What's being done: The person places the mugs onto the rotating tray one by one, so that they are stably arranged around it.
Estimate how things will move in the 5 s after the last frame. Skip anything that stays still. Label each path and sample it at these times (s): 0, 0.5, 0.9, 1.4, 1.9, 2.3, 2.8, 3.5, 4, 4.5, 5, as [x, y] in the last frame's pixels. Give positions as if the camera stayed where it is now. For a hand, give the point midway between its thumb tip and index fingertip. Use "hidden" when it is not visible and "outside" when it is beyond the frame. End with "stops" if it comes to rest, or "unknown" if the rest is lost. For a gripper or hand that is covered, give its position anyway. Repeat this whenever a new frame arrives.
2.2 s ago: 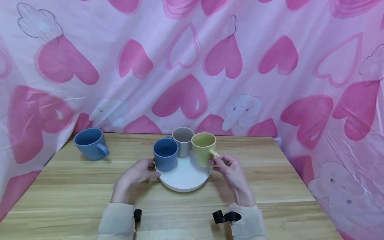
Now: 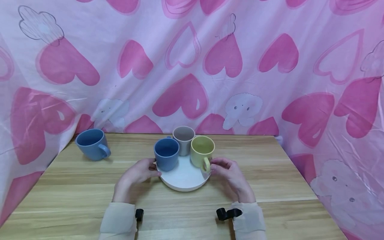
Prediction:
large blue mug: [93, 144] [93, 144] [93, 144] [93, 144] [93, 144] [93, 144] [93, 142] [91, 143] [96, 144] [93, 129] [126, 132]
left hand: [160, 169] [160, 169] [159, 168] [155, 161] [129, 150] [110, 154] [107, 154] [100, 157] [88, 151] [78, 145] [105, 146]
right hand: [212, 166] [218, 160] [214, 163] stops

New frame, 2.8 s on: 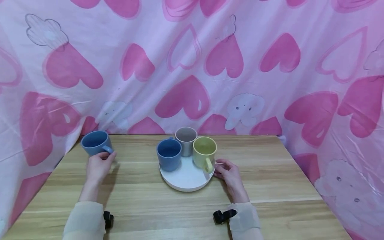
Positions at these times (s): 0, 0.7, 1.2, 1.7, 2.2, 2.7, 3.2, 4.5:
large blue mug: [97, 144] [96, 145] [101, 146] [97, 131] [128, 134] [162, 150] [183, 160] [193, 170]
left hand: [111, 156] [104, 158] [92, 153] [83, 146] [108, 148] [141, 158] [162, 163] [175, 170]

